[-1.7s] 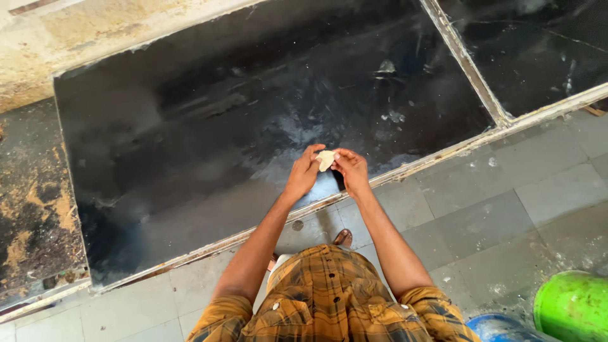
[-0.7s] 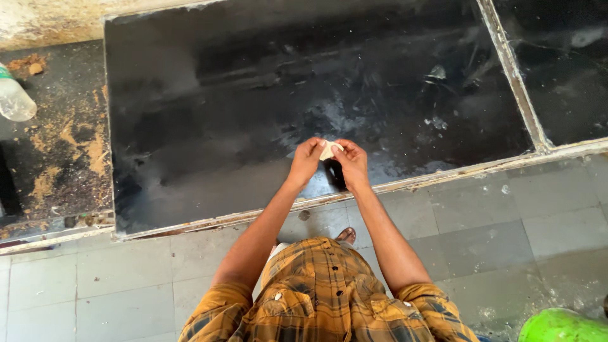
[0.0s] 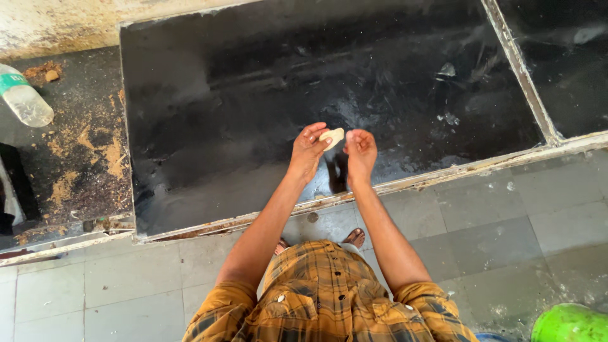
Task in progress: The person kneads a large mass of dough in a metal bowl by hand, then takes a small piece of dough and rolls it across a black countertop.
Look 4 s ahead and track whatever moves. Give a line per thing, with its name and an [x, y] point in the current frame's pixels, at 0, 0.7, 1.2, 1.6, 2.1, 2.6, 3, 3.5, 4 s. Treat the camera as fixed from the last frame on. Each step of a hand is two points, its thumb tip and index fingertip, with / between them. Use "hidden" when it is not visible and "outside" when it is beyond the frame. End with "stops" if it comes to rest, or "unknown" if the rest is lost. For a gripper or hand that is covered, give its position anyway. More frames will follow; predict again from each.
small pale piece of dough: [332, 138] [330, 135] [342, 140] [375, 143] [405, 149] [442, 164] [420, 157] [362, 122] [362, 120]
left hand: [331, 141]/[325, 126] [318, 130]/[320, 127] [340, 140]/[338, 130] [358, 148]/[355, 140] [395, 149]/[395, 145] [439, 162]/[440, 155] [416, 154]/[415, 154] [359, 139]/[359, 120] [340, 165]/[327, 141]
right hand: [348, 134]/[350, 131] [341, 135]/[341, 128] [348, 137]/[348, 132] [380, 141]/[382, 134] [413, 144]/[412, 138] [449, 162]/[451, 158] [425, 165]/[432, 158] [388, 129]/[409, 116] [384, 134]/[393, 114]

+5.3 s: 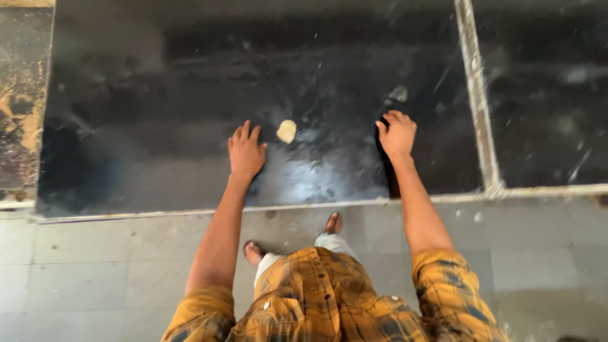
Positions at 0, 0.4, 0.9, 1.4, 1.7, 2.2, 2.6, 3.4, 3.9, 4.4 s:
left hand: [264, 148]/[258, 127] [298, 137]/[294, 127] [369, 156]/[358, 130] [301, 171]/[296, 162] [261, 158]/[248, 138] [259, 174]/[250, 150] [181, 141]/[161, 122] [172, 150]/[160, 127] [167, 147]/[150, 123] [187, 145]/[167, 122]
right hand: [376, 123]/[384, 114] [381, 121]/[385, 112] [414, 121]/[424, 110] [402, 120]/[421, 98] [341, 153]/[349, 126] [274, 187]/[284, 165] [224, 119]/[228, 95] [196, 146]/[210, 125] [213, 152]/[234, 135] [211, 148]/[230, 127]

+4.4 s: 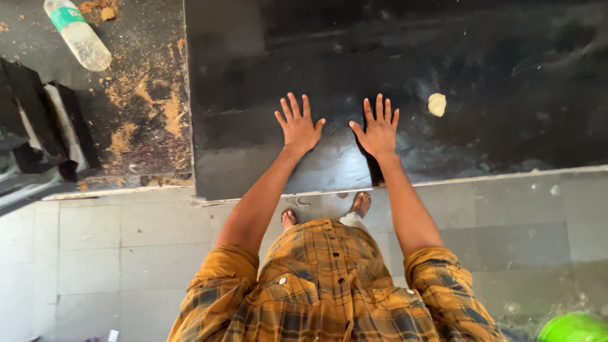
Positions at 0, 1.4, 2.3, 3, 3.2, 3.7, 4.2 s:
left hand: [322, 119]/[301, 95] [407, 118]/[395, 95] [441, 125]/[423, 101] [519, 146]/[510, 116] [521, 150]/[509, 123] [522, 172]/[520, 147] [490, 164]/[483, 138]
right hand: [351, 121]/[369, 98] [411, 118]/[417, 96] [444, 132]/[449, 107] [497, 73]/[510, 49] [488, 108]/[494, 82] [520, 140]/[533, 115] [506, 113]/[523, 90]

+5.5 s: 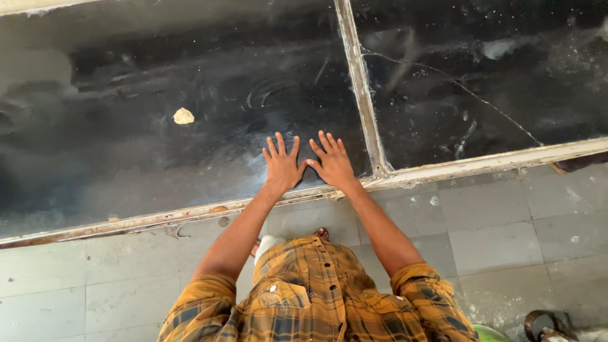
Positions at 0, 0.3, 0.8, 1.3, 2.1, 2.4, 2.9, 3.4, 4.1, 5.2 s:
left hand: [309, 161]/[296, 138] [322, 147]/[314, 123] [353, 141]/[348, 117] [446, 131]/[440, 106] [418, 138]/[408, 130] [365, 153]/[359, 144] [285, 163]/[277, 153] [287, 160]/[268, 152] [252, 152]/[234, 127] [187, 98]/[172, 80]
right hand: [310, 159]/[314, 139] [320, 145]/[324, 128] [348, 139]/[352, 127] [443, 108]/[455, 91] [461, 113]/[468, 96] [448, 117]/[456, 104] [423, 112]/[433, 102] [417, 117]/[435, 104] [263, 138]/[270, 116] [224, 129]/[230, 115]

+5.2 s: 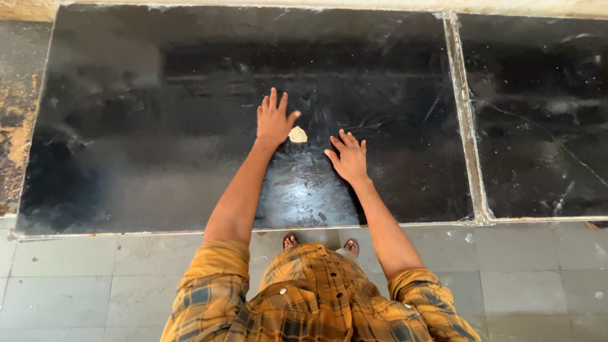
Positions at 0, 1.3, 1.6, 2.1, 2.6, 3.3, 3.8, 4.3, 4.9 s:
small pale piece of dough: [297, 135] [297, 135] [297, 135] [297, 135] [297, 135] [297, 135] [299, 136] [345, 156] [402, 155]
left hand: [298, 115]/[285, 95] [319, 116]/[299, 105] [319, 118]/[298, 105] [351, 156]/[345, 141] [380, 167]/[371, 143] [368, 148]/[357, 132] [296, 135]/[295, 132] [347, 151]/[337, 147] [340, 154]/[339, 153]
right hand: [327, 151]/[333, 137] [337, 169]/[346, 154] [337, 171]/[346, 155] [347, 170]/[351, 159] [380, 171]/[389, 155] [409, 161]/[414, 151] [407, 157]/[415, 149] [393, 158]/[400, 150] [405, 159]/[408, 150]

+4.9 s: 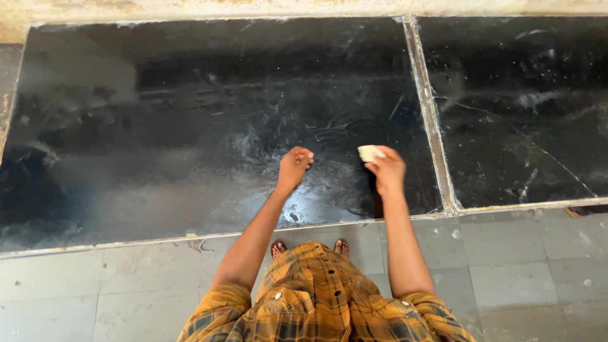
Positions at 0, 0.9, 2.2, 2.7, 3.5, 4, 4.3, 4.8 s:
small pale piece of dough: [371, 154] [351, 147] [353, 145] [354, 148] [354, 152] stops
left hand: [311, 157]/[310, 156] [342, 158]/[348, 138] [362, 169]/[358, 148] [351, 170]/[352, 162] [344, 166]/[349, 156] [342, 175]/[350, 160] [343, 179]/[351, 161] [344, 187]/[350, 166]
right hand: [375, 158]/[377, 150] [358, 171]/[360, 163] [365, 186]/[367, 178] [352, 165]/[349, 154] [339, 187]/[351, 163] [340, 188]/[352, 163] stops

